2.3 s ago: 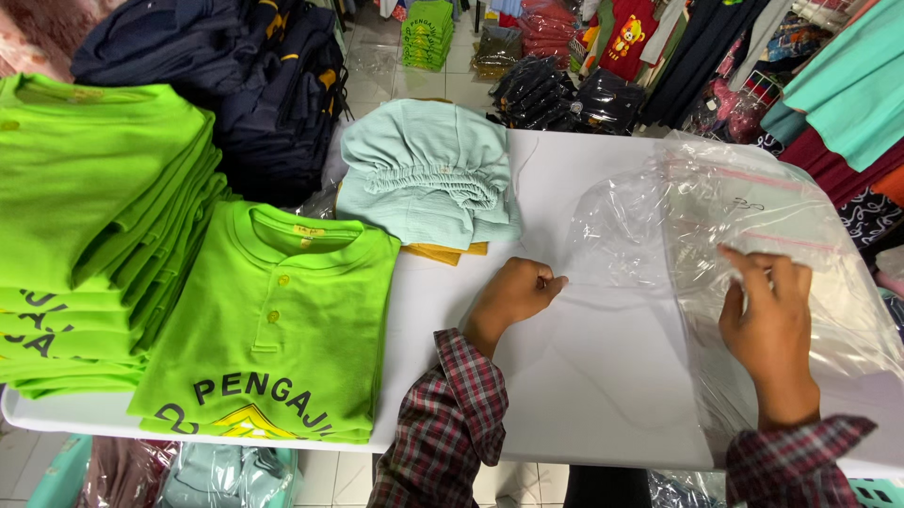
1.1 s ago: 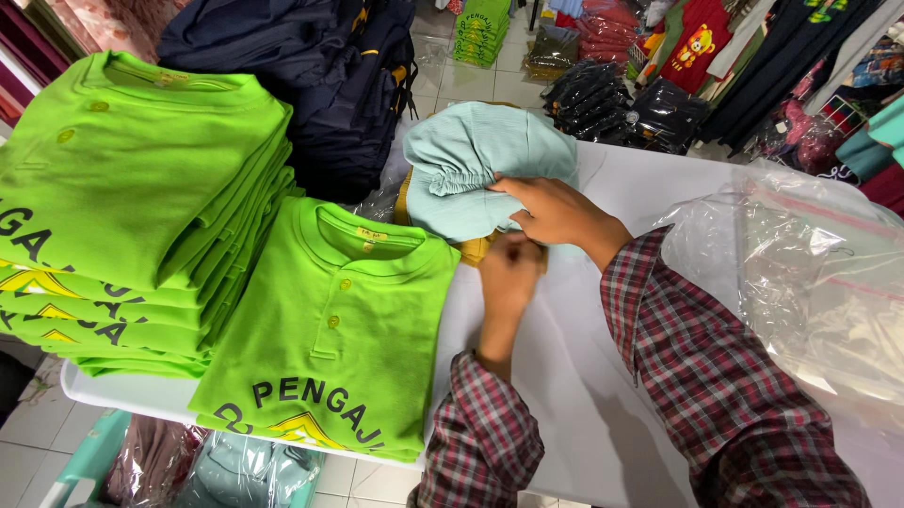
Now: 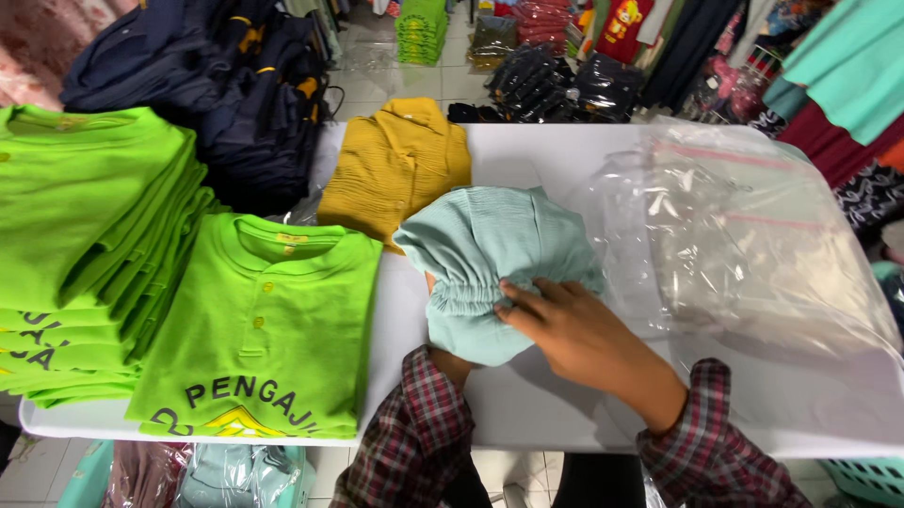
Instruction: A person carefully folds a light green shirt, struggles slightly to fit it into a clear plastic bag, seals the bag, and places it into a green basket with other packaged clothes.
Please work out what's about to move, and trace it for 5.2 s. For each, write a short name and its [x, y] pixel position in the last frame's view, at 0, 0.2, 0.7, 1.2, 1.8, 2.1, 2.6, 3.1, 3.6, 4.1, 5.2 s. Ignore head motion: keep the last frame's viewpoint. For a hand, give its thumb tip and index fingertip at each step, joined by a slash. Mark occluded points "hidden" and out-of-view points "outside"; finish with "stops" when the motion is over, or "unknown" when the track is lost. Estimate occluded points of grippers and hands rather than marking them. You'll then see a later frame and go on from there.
light mint green shirt: [497, 268] [508, 285] [495, 305] [508, 309] [492, 306] [483, 301] [461, 252] [502, 321] [504, 327] [514, 324] [512, 329]
left hand: [401, 233]/[431, 222] [428, 250]/[447, 241] [452, 271]/[470, 264] [530, 348]/[495, 276] [567, 397]/[531, 299] [534, 348]/[526, 301] [446, 260]/[415, 236] [483, 341]/[480, 334] [452, 330]/[415, 327] [505, 441]/[504, 322] [498, 304]/[492, 278]
right hand: [542, 330]/[507, 318] [553, 361]/[511, 346] [540, 376]/[528, 324] [570, 285]/[598, 283] [526, 294]/[578, 269] [547, 266]/[584, 262] [541, 271]/[492, 292] [555, 289]/[573, 263] [556, 313]/[586, 307] [536, 444]/[545, 341] [529, 415]/[533, 369]

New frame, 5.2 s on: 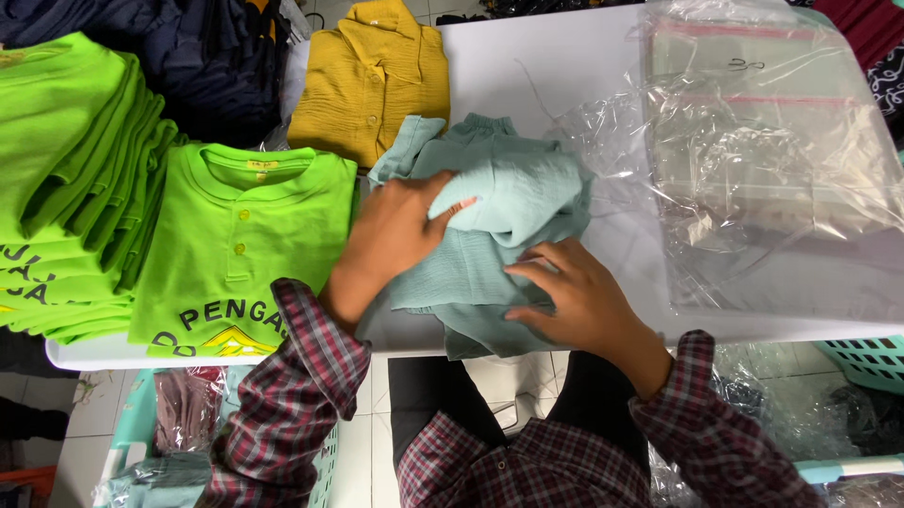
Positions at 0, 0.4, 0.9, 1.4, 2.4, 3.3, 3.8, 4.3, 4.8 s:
left hand: [465, 205]/[459, 180] [475, 271]/[465, 216] [422, 155]/[449, 111] [458, 268]/[469, 219] [478, 297]/[490, 278] [474, 221]/[484, 200] [453, 157]/[449, 166] [490, 140]/[478, 144] [465, 131]/[489, 175]
right hand: [505, 312]/[508, 269] [510, 225]/[511, 219] [510, 158]/[504, 92] [529, 251]/[513, 202] [528, 260]/[490, 229] [507, 210]/[521, 192] [516, 216]/[499, 221] [516, 190]/[507, 200] [532, 195]/[539, 198]

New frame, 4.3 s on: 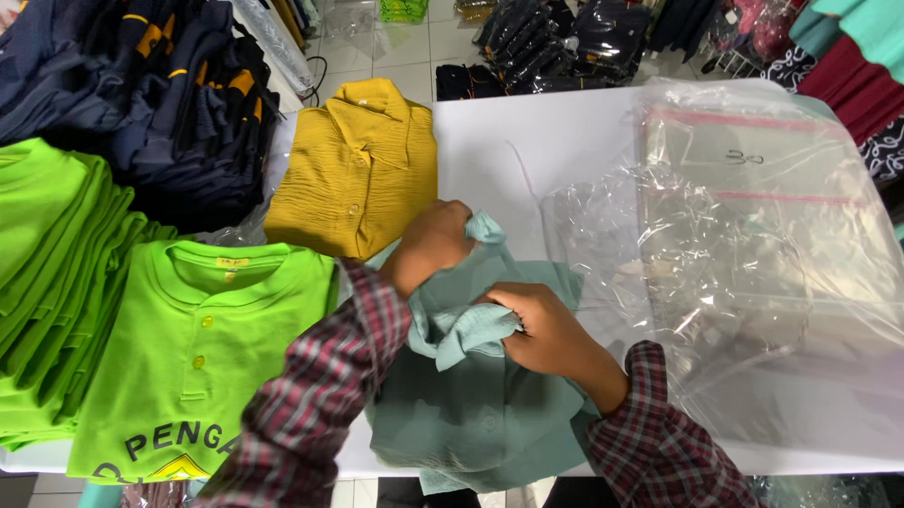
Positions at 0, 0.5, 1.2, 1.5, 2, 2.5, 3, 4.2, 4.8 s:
light mint green shirt: [480, 353] [471, 370] [475, 364] [475, 370] [466, 360] [461, 370] [460, 364] [464, 358] [462, 339]
left hand: [475, 233]/[463, 236] [439, 265]/[471, 284] [415, 324]/[432, 299] [415, 375]/[420, 364] [426, 359]/[371, 322] [424, 369]/[360, 308] [434, 343]/[444, 304] [439, 365]/[446, 322] [436, 398]/[435, 334]
right hand: [497, 314]/[485, 330] [513, 323]/[520, 330] [489, 265]/[487, 223] [529, 294]/[542, 257] [499, 356]/[545, 326] [496, 432]/[477, 385] [491, 481]/[491, 447] [498, 432]/[498, 417] [469, 382]/[493, 383]

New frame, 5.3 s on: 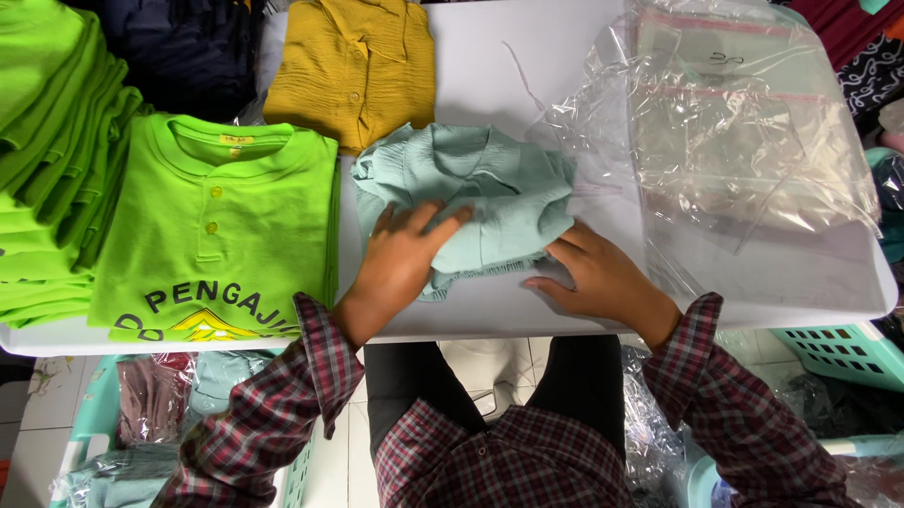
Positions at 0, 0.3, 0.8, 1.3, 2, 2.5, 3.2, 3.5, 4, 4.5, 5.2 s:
light mint green shirt: [469, 205] [467, 218] [464, 219] [464, 206] [466, 218] [465, 213] [471, 216] [465, 216] [463, 222] [466, 213] [465, 205]
left hand: [423, 256]/[465, 211] [442, 308]/[474, 250] [521, 262]/[533, 255] [503, 222]/[503, 199] [418, 190]/[376, 195] [396, 173]/[353, 146] [391, 150]/[383, 158] [428, 147]/[380, 191] [433, 177]/[378, 169] [436, 177]/[411, 159] [367, 101]/[427, 161]
right hand: [530, 278]/[527, 245] [565, 250]/[563, 238] [556, 272]/[548, 238] [534, 264]/[526, 253] [512, 202]/[548, 201] [500, 194]/[541, 173] [493, 189]/[538, 184] [498, 196]/[530, 169] [487, 187]/[549, 158] [488, 184]/[511, 167] [388, 190]/[493, 136]

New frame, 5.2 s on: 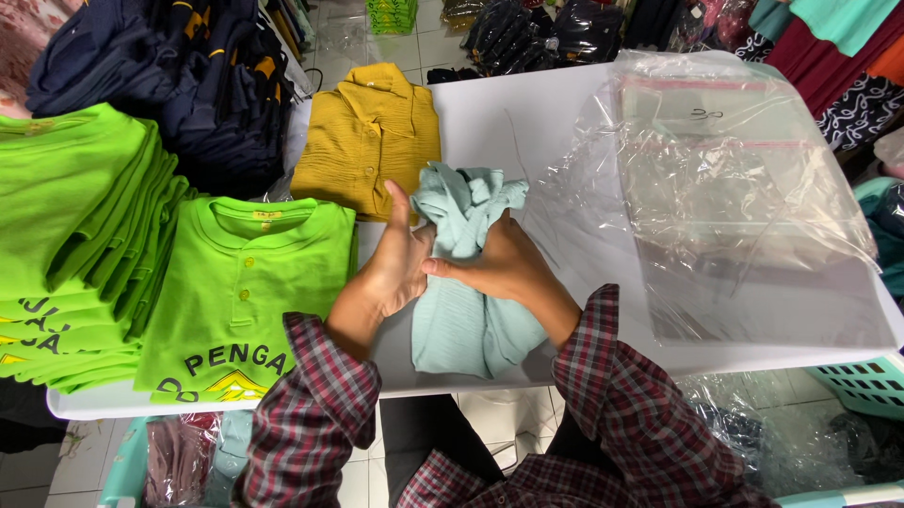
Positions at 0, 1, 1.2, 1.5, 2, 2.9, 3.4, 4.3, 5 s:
light mint green shirt: [470, 268] [573, 279] [673, 290] [749, 302] [726, 291] [571, 307] [572, 305] [587, 290] [600, 263]
clear plastic bag: [619, 176] [619, 176] [619, 176] [572, 171] [531, 126] [566, 178] [571, 180] [532, 145] [515, 152]
left hand: [382, 186]/[436, 226] [477, 213]/[478, 191] [559, 224]/[553, 152] [495, 179]/[494, 142] [518, 203]/[527, 181] [536, 204]/[585, 169] [576, 134]/[593, 133] [478, 218]/[485, 191] [479, 212]/[497, 194]
right hand: [402, 262]/[493, 205] [559, 276]/[595, 224] [649, 292]/[701, 236] [731, 305]/[791, 247] [709, 302]/[755, 244] [551, 334]/[577, 285] [556, 331]/[585, 286] [573, 317]/[579, 271] [591, 284]/[606, 223]

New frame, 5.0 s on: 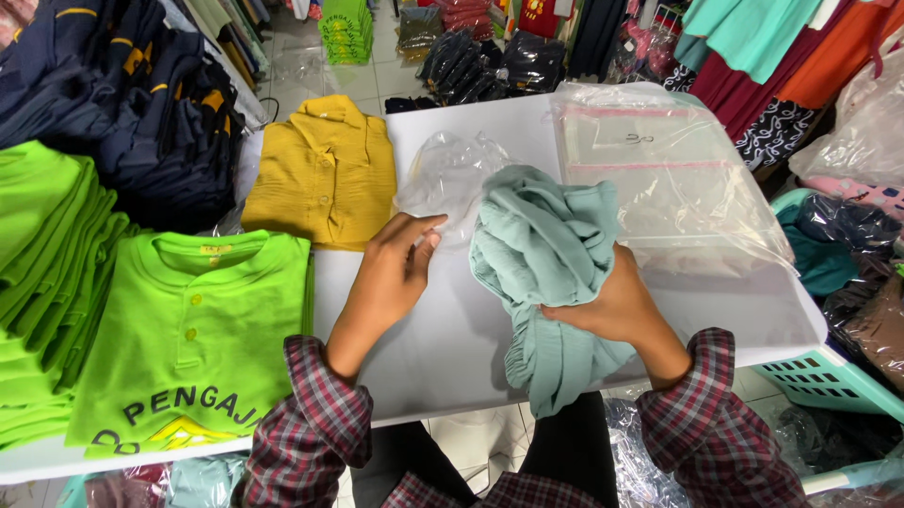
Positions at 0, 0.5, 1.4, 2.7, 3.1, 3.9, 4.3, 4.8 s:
light mint green shirt: [548, 282] [531, 288] [528, 295] [514, 308] stops
clear plastic bag: [452, 183] [407, 190] [400, 224] [454, 213] [453, 219] [366, 227] stops
left hand: [430, 239]/[447, 220] [396, 241]/[409, 240] [439, 254]/[413, 195] [490, 282]/[501, 282] [452, 310]/[457, 309] [472, 302]/[475, 295] [470, 309]/[474, 308] [465, 317]/[473, 325]
right hand: [541, 303]/[551, 244] [521, 313]/[529, 244] [517, 316]/[523, 253] [531, 265]/[546, 237] [535, 291]/[556, 234] [464, 316]/[458, 269] [478, 288]/[505, 233] [466, 339]/[441, 307]

